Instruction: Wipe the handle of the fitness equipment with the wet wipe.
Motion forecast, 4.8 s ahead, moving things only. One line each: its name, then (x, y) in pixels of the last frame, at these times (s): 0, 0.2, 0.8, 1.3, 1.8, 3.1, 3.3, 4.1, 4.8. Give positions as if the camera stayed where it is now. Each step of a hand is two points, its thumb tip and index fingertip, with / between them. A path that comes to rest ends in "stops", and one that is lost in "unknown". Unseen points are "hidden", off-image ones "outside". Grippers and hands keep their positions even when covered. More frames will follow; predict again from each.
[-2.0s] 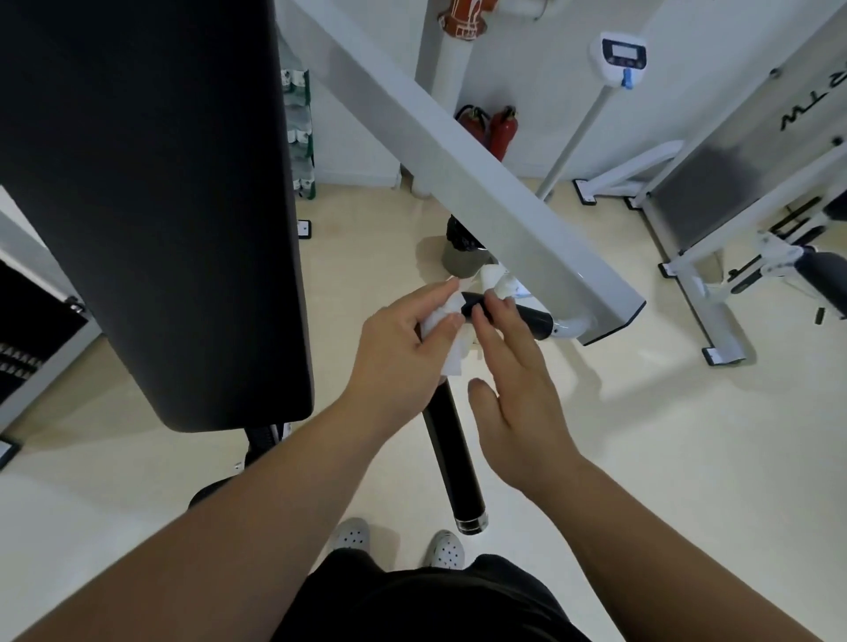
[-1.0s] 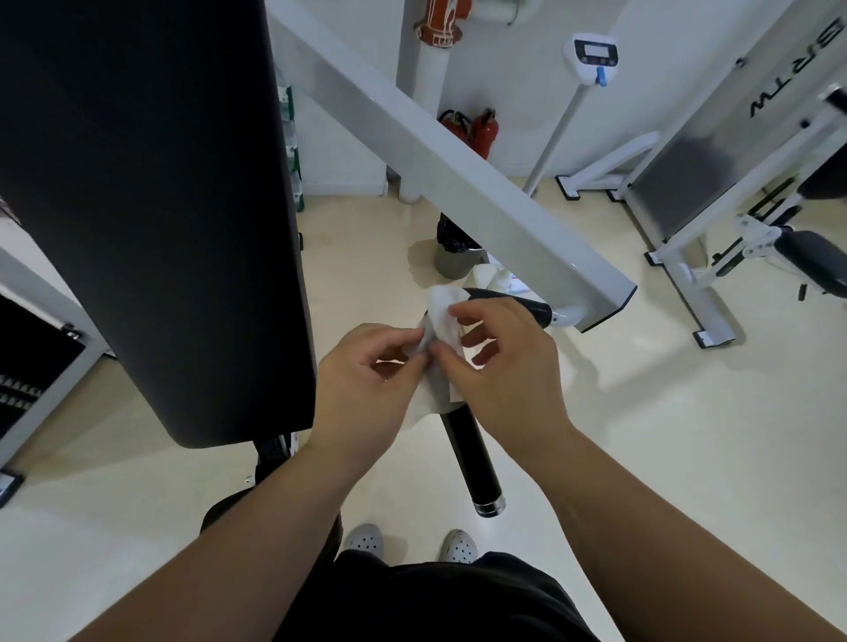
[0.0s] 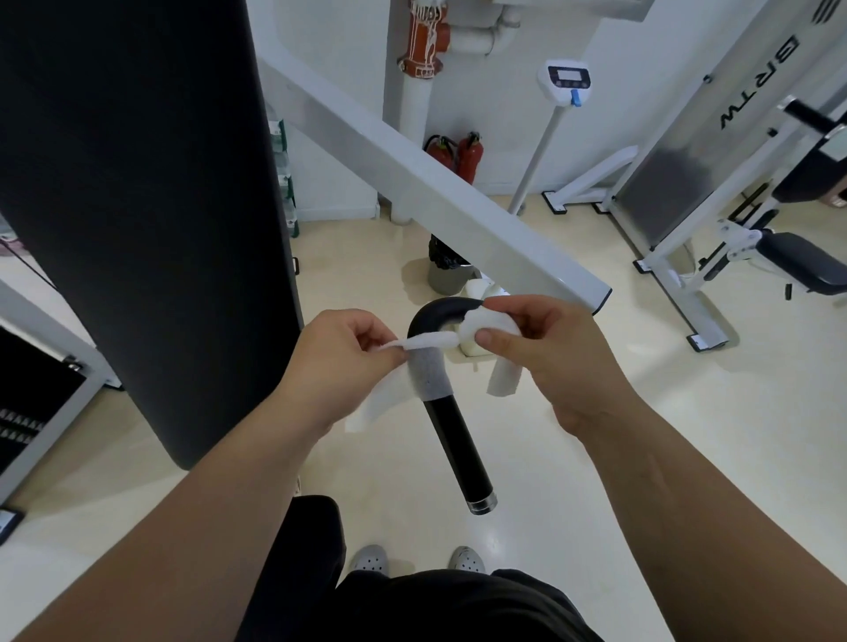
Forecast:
white wet wipe: (443, 352) (425, 357) (397, 354) (414, 379) (405, 323) (521, 310) (512, 306) (504, 315) (499, 318)
left hand: (407, 345)/(400, 353) (384, 337)/(373, 351) (341, 336)/(352, 347) (405, 354)/(416, 346) (401, 315)/(395, 290) (520, 313)/(515, 319) (510, 311)/(504, 316) (515, 318)/(509, 302) (503, 317)/(521, 294)
right hand: (480, 337)/(486, 307) (448, 345)/(450, 317) (427, 345)/(417, 309) (418, 332)/(435, 289) (440, 400)/(434, 349) (544, 359)/(546, 328) (558, 351)/(556, 321) (562, 361)/(550, 338) (525, 366)/(519, 342)

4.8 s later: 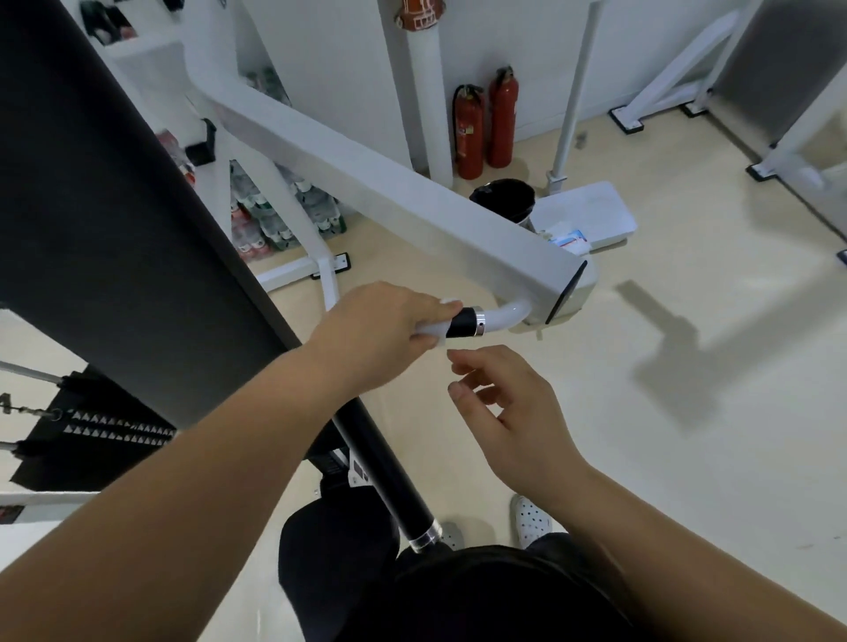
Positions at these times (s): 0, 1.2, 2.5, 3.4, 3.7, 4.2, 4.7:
white wet wipe: (434, 326) (309, 385) (346, 445) (425, 549) (325, 638) outside outside
left hand: (437, 325)/(461, 291) (329, 429)/(310, 419) (305, 430)/(306, 405) (392, 545)/(392, 517) (323, 623)/(336, 602) outside outside
right hand: (457, 384)/(448, 356) (270, 473)/(274, 384) (354, 513)/(354, 441) (457, 576)/(432, 534) outside/(331, 603) outside outside

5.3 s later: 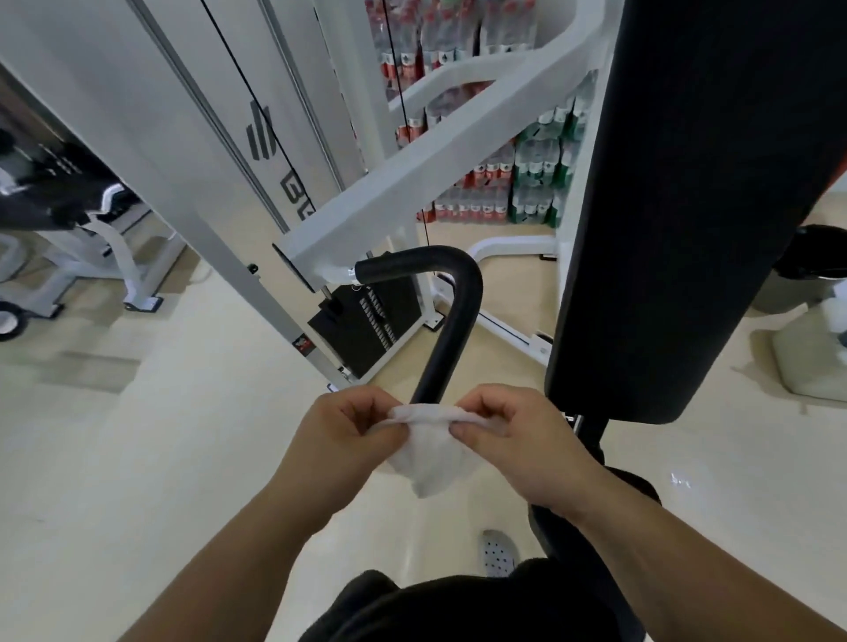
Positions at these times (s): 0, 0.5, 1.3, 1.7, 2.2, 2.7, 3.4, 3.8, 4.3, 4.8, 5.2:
white wet wipe: (431, 443) (421, 406) (425, 375) (459, 266) (425, 350) (446, 303) (445, 257) (369, 267) (447, 235) (437, 260) (438, 268)
left hand: (401, 425)/(414, 429) (413, 387)/(404, 390) (341, 300)/(355, 285) (337, 308)/(359, 276) (353, 295)/(365, 270) (350, 291)/(363, 274) (347, 278)/(361, 274) (346, 267)/(350, 259) (324, 267)/(336, 253) (320, 256)/(327, 257) (314, 256)/(343, 240)
right hand: (452, 424)/(454, 428) (450, 384)/(480, 349) (417, 383)/(461, 356) (456, 277)/(480, 241) (412, 367)/(456, 317) (435, 317)/(463, 279) (444, 266)/(463, 219) (371, 271)/(378, 248) (371, 266)/(382, 251) (433, 263)/(449, 230) (375, 257)/(390, 252)

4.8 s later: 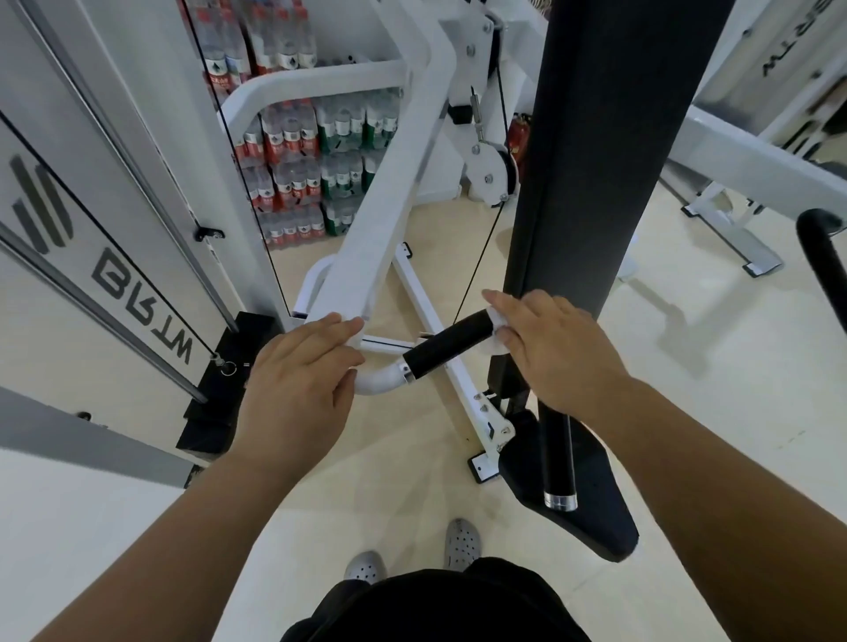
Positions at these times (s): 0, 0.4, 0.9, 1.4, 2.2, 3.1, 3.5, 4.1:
white wet wipe: (498, 322) (508, 330) (521, 340) (536, 371) (539, 361) (511, 320) (500, 324) (434, 359)
left hand: (344, 368)/(354, 366) (363, 375)/(390, 339) (445, 423)/(439, 344) (451, 411)/(437, 335) (435, 425)/(419, 358) (370, 387)/(371, 327) (370, 388)/(371, 324) (402, 369)/(427, 346)
right hand: (502, 326)/(492, 287) (433, 343)/(422, 329) (525, 371)/(530, 305) (530, 404)/(531, 324) (533, 389)/(529, 321) (419, 377)/(450, 303) (416, 373)/(445, 305) (408, 381)/(452, 352)

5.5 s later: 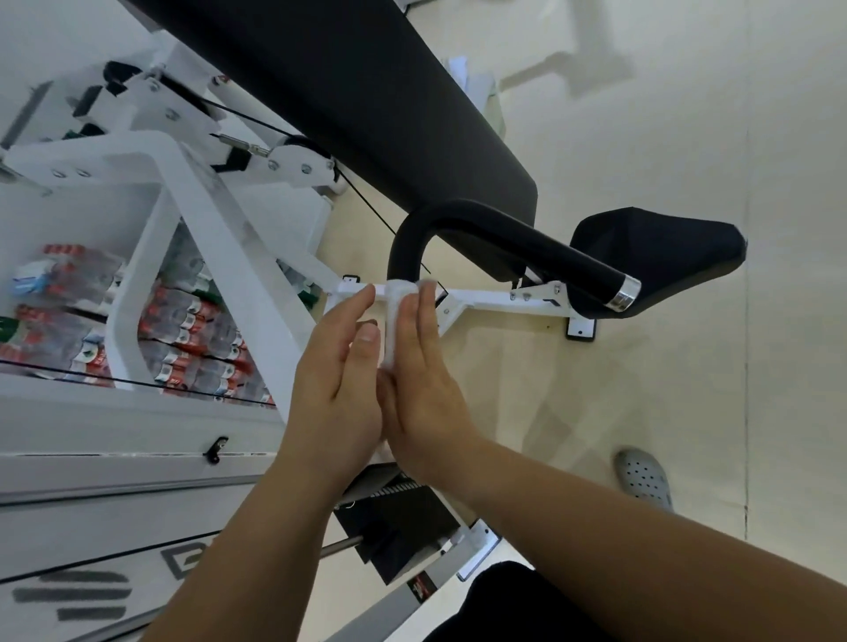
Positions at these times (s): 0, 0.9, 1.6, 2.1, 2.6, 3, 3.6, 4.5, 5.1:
white wet wipe: (394, 318) (533, 266) (612, 282) (619, 253) (645, 297) (575, 263) (491, 213) (424, 226) (425, 230)
left hand: (361, 326)/(377, 284) (429, 305)/(393, 251) (564, 270)/(528, 233) (587, 262)/(530, 237) (557, 276)/(526, 238) (538, 288)/(529, 241) (466, 292)/(436, 255) (395, 297)/(366, 260) (398, 328)/(373, 323)
right hand: (378, 365)/(412, 296) (557, 294)/(561, 227) (630, 263)/(586, 250) (642, 299)/(604, 242) (637, 335)/(625, 258) (600, 280)/(564, 235) (496, 223)/(465, 189) (426, 241)/(381, 231) (424, 230)/(384, 239)

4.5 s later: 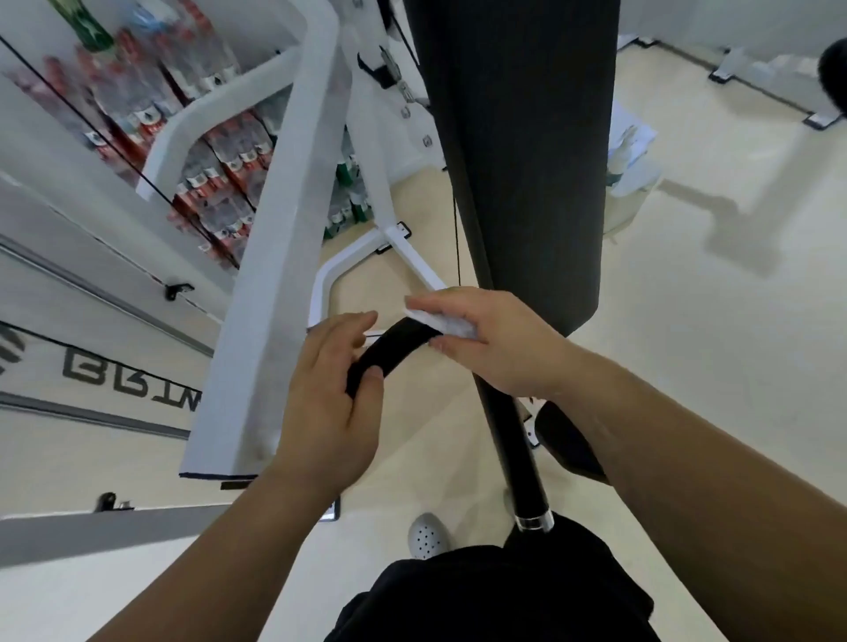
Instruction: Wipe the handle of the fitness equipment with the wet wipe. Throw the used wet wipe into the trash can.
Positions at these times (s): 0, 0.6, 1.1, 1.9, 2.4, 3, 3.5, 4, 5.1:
white wet wipe: (443, 323) (440, 330) (376, 376) (432, 340) (496, 411) (752, 586) outside outside outside
left hand: (367, 365)/(372, 315) (346, 393)/(336, 365) (305, 418)/(307, 393) (357, 414)/(348, 382) (476, 483)/(458, 442) (740, 605)/(727, 535) outside outside outside
right hand: (433, 337)/(409, 296) (438, 331)/(403, 307) (370, 382)/(332, 377) (428, 335)/(388, 318) (503, 425)/(477, 390) (724, 579)/(751, 548) outside outside outside

